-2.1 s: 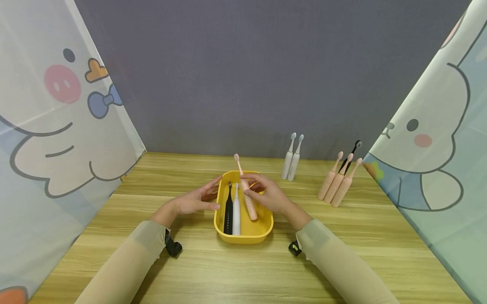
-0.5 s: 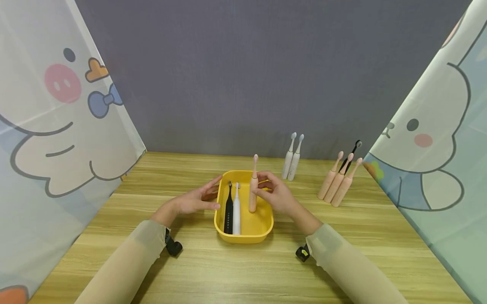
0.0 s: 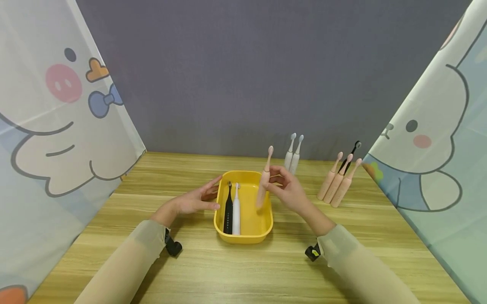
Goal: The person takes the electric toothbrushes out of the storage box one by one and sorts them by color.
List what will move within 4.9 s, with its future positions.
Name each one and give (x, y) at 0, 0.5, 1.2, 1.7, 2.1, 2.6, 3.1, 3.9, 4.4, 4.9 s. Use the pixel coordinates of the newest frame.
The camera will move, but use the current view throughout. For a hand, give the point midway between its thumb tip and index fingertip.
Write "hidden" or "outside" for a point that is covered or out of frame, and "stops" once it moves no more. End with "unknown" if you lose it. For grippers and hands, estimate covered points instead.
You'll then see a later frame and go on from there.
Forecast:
pink electric toothbrush: (264, 182) (278, 177) (312, 189) (335, 198) (353, 197) (353, 191) stops
right hand: (265, 179) (281, 175) (317, 189) (342, 198) (359, 196) (360, 191) (359, 189) (360, 190) (359, 190) (367, 187)

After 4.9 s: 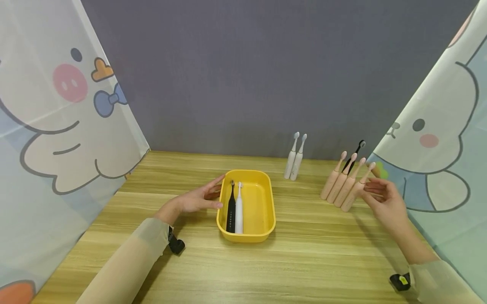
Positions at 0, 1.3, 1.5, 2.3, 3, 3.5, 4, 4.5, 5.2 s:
right hand: (371, 187) (298, 197) (285, 194) (247, 188) (237, 200) (235, 205) (236, 207) (237, 208) (236, 202)

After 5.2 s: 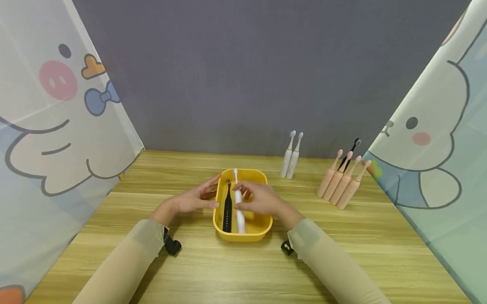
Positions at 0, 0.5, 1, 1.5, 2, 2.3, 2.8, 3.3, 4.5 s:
white electric toothbrush: (239, 203) (241, 198) (241, 190) (242, 189) (244, 192) (245, 192) (244, 194) (245, 193) (276, 165)
right hand: (233, 201) (235, 194) (236, 189) (242, 189) (241, 190) (242, 192) (241, 195) (241, 194) (277, 163)

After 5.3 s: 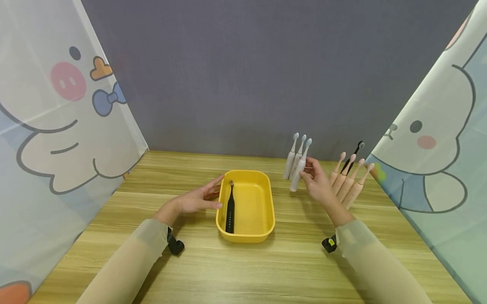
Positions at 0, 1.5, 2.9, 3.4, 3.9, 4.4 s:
right hand: (305, 165) (309, 161) (310, 161) (310, 164) (291, 171) (266, 180)

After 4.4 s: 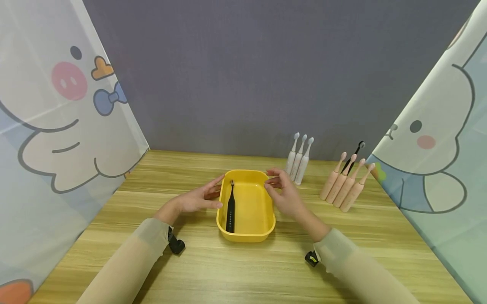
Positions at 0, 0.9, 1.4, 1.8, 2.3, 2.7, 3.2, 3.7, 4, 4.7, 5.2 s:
black electric toothbrush: (231, 208) (231, 208) (231, 208) (231, 208) (233, 208) (234, 209) (235, 206) (237, 199) (238, 192) (239, 184) (237, 185)
right hand: (267, 180) (233, 187) (228, 198) (224, 204) (225, 206) (226, 208) (228, 202) (231, 191) (232, 187) (236, 180) (233, 183)

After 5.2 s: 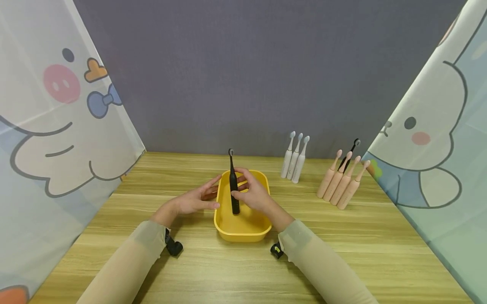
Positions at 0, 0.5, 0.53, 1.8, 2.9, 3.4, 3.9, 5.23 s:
black electric toothbrush: (234, 185) (236, 180) (235, 179) (320, 190) (384, 181) (373, 172) (362, 169) (354, 166)
right hand: (230, 183) (233, 181) (234, 181) (322, 194) (392, 182) (378, 171) (369, 168) (360, 169)

